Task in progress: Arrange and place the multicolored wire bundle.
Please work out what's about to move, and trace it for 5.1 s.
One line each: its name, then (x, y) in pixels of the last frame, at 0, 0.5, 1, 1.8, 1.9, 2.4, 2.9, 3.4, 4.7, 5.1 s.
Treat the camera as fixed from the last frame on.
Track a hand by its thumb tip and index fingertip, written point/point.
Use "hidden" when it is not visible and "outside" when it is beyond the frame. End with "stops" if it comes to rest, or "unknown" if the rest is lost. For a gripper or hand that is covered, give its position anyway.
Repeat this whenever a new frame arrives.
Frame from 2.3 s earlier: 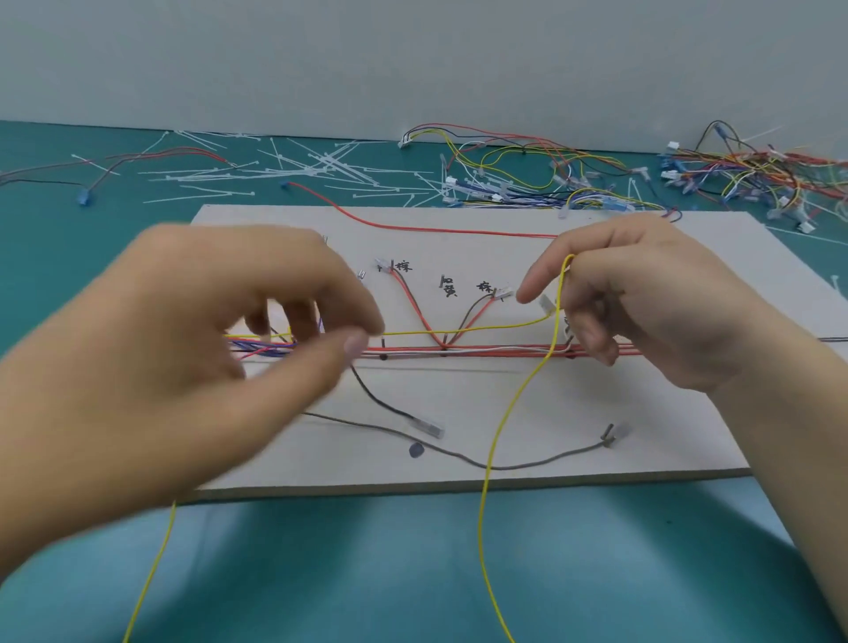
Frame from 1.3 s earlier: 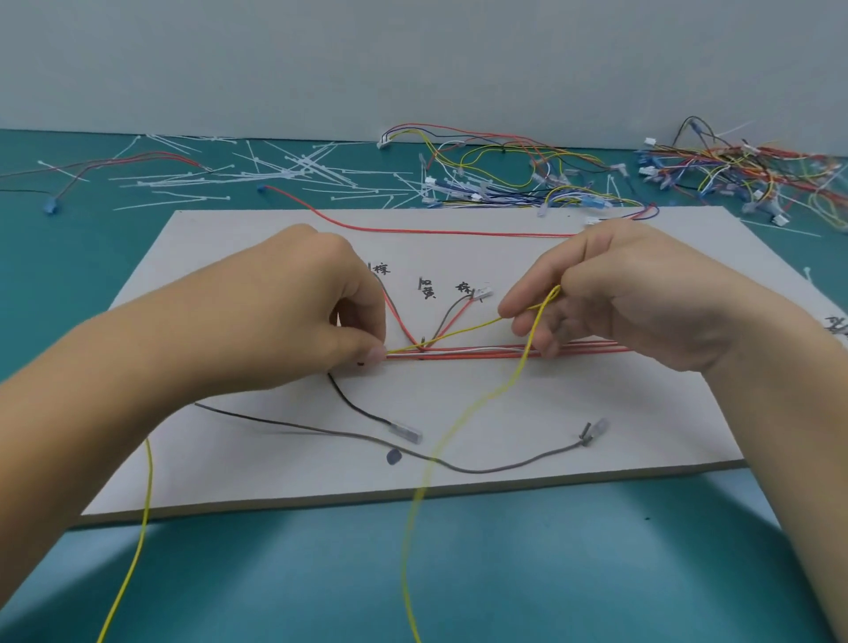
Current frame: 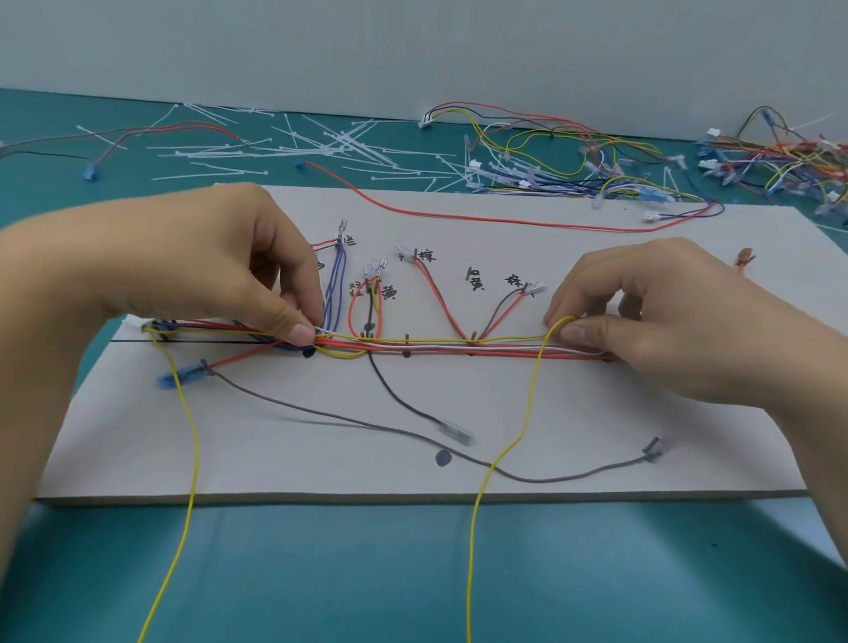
long yellow wire with clear terminals: (543, 347) (547, 320) (541, 325) (501, 341) (499, 340) (480, 325) (451, 323) (441, 364) (494, 409) (489, 418)
left hand: (323, 327)/(320, 311) (332, 342)/(366, 323) (355, 340)/(363, 310) (343, 324)/(354, 324) (342, 337)/(354, 326) (359, 343)/(416, 318) (390, 360)/(480, 338) (447, 376)/(467, 362) (485, 401)/(480, 408) (468, 406)/(462, 399)
right hand: (561, 331)/(558, 338) (557, 287)/(540, 294) (537, 289)/(538, 300) (543, 329)/(552, 336) (538, 325)/(550, 330) (514, 288)/(549, 279) (478, 265)/(510, 259) (468, 260)/(493, 257) (508, 327)/(520, 356) (472, 414)/(476, 409)

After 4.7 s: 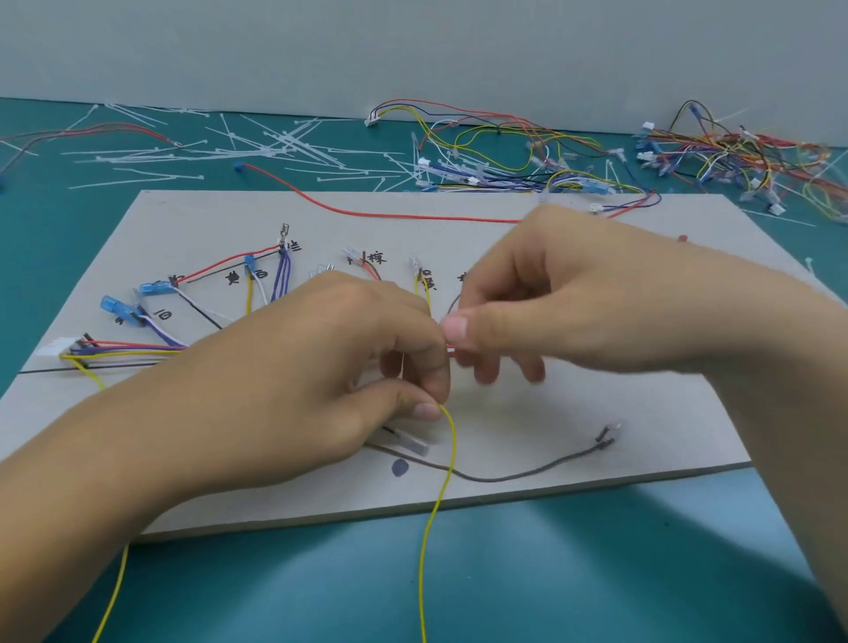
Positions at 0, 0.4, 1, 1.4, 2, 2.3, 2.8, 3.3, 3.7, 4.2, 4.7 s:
long yellow wire with clear terminals: (447, 414) (442, 424) (447, 396) (486, 348) (490, 348) (490, 346) (448, 344) (384, 346) (461, 339) (480, 339) (479, 341)
left hand: (436, 406)/(432, 414) (419, 413)/(412, 406) (443, 342)/(420, 339) (445, 333)/(427, 335) (434, 331)/(419, 340) (435, 333)/(419, 341) (390, 339)/(382, 337) (312, 332)/(291, 324) (462, 328)/(425, 324) (446, 336)/(440, 341) (431, 342)/(435, 344)
right hand: (455, 329)/(471, 357) (425, 420)/(429, 415) (474, 384)/(455, 395) (540, 336)/(542, 340) (560, 328)/(580, 334) (556, 331)/(569, 340) (540, 327)/(537, 342) (506, 322)/(518, 329) (554, 310)/(565, 317) (582, 327)/(591, 333) (578, 327)/(589, 334)

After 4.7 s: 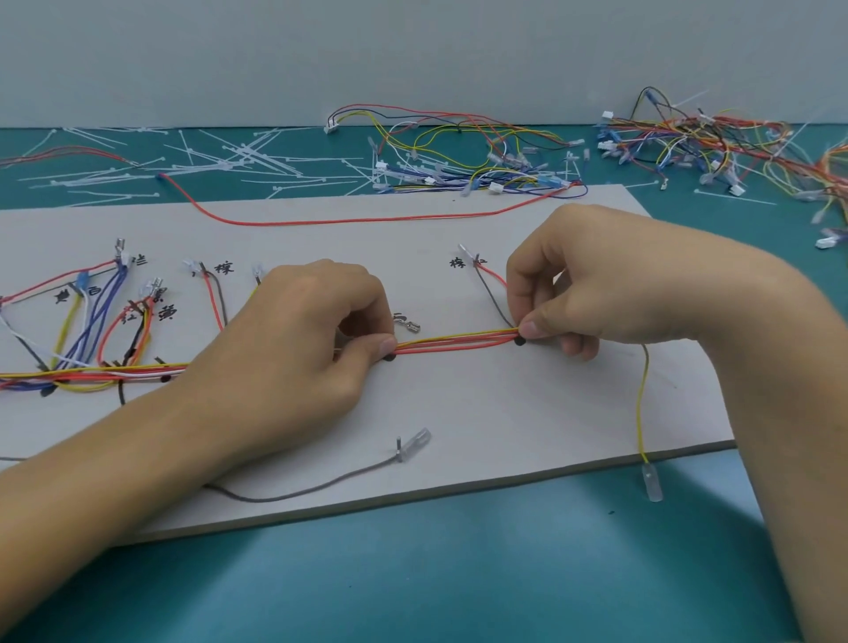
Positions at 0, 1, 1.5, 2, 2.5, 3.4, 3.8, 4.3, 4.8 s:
long yellow wire with clear terminals: (424, 341) (435, 353) (438, 355) (448, 333) stops
left hand: (377, 344)/(377, 347) (411, 337)/(410, 346) (427, 330)/(415, 347) (413, 342)/(417, 355) (409, 345)/(404, 355) stops
right hand: (526, 321)/(533, 327) (472, 351)/(473, 355) (479, 350)/(470, 357) (532, 327)/(527, 331) (578, 321)/(577, 321) (586, 327)/(592, 331) (591, 330)/(607, 334) (588, 341)/(587, 344) (648, 326)/(622, 323)

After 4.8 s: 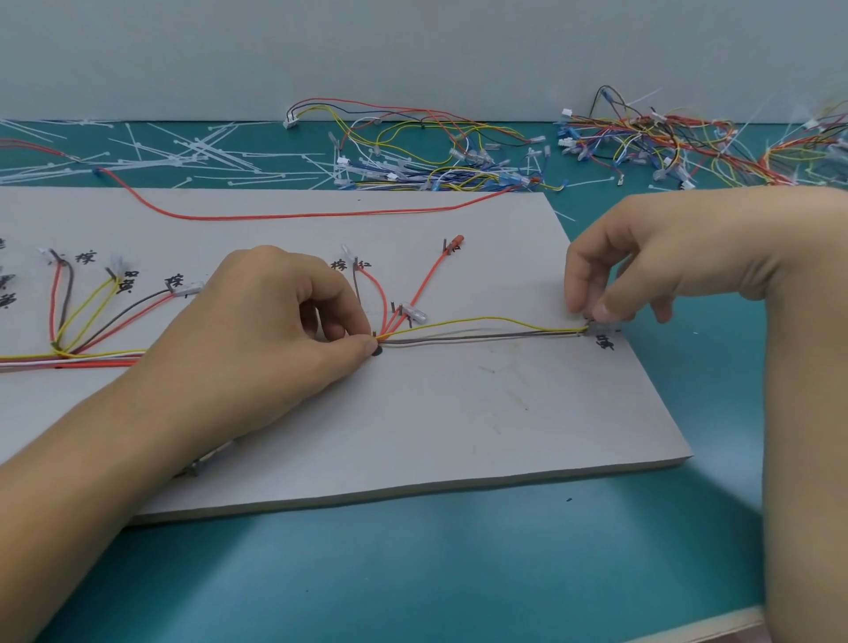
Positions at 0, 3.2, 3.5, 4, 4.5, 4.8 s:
long yellow wire with clear terminals: (411, 330) (467, 344) stops
white wiring layout board: (170, 342) (170, 342) (170, 342) (312, 337) (398, 346) (426, 344)
left hand: (371, 345)/(363, 350) outside (23, 359)/(29, 326) (153, 356)/(150, 361) (281, 358)/(278, 366) (323, 331)/(321, 343)
right hand: (603, 317)/(577, 315) (502, 318)/(503, 325) (425, 292)/(423, 304) (383, 321)/(382, 338) (501, 329)/(487, 343) (415, 317)/(437, 304)

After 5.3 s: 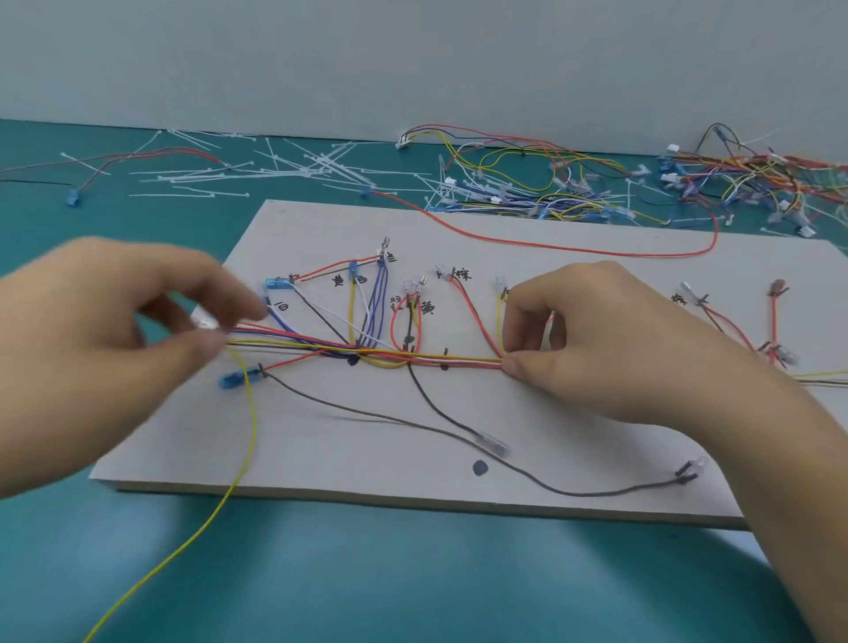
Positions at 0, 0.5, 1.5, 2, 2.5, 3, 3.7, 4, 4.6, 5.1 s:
shorter yellow wire: (238, 477) (252, 498) (365, 494) (424, 483) (496, 360) (542, 403) (534, 439) (529, 446) (509, 449) (470, 461)
left hand: (228, 334)/(251, 320) (268, 434)/(275, 414) (366, 486)/(381, 472) (388, 471)/(387, 467) (470, 363)/(471, 373) (511, 400)/(514, 413) (512, 440)/(512, 458) (510, 446)/(510, 467) (500, 458)/(502, 461) (488, 398)/(488, 408)
right hand: (509, 357)/(525, 361) (514, 328)/(523, 330) (528, 309)/(536, 315) (520, 314)/(532, 322) (494, 392)/(450, 334) (648, 428)/(654, 430) (627, 449)/(618, 448) (616, 451)/(609, 454) (570, 442)/(559, 442) (567, 382)/(546, 392)

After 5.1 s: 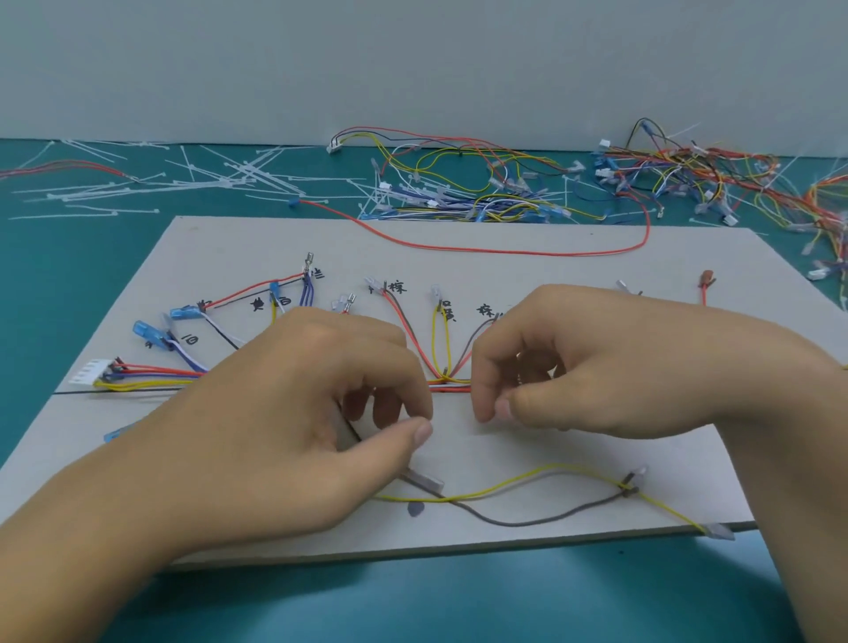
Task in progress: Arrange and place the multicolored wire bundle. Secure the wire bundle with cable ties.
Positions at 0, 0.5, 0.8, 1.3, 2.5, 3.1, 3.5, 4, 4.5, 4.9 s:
white cable tie: hidden hidden hidden hidden hidden hidden (354, 124) (444, 218) (368, 331) (398, 322)
left hand: (415, 431)/(415, 443) (362, 327)/(350, 350) (344, 313)/(337, 337) (341, 314)/(335, 338) (354, 334)/(351, 351) (352, 329)/(349, 349) (346, 324)/(344, 343) (305, 275)/(306, 280) (278, 311)/(287, 309) (247, 398)/(270, 366)
right hand: (502, 402)/(481, 414) (473, 203)/(451, 218) (404, 191)/(381, 195) (375, 188)/(368, 176) (388, 181)/(389, 190) (368, 191)/(367, 185) (369, 79)/(359, 81) (426, 121)/(420, 128) (386, 277)/(372, 283) (417, 256)/(408, 254)

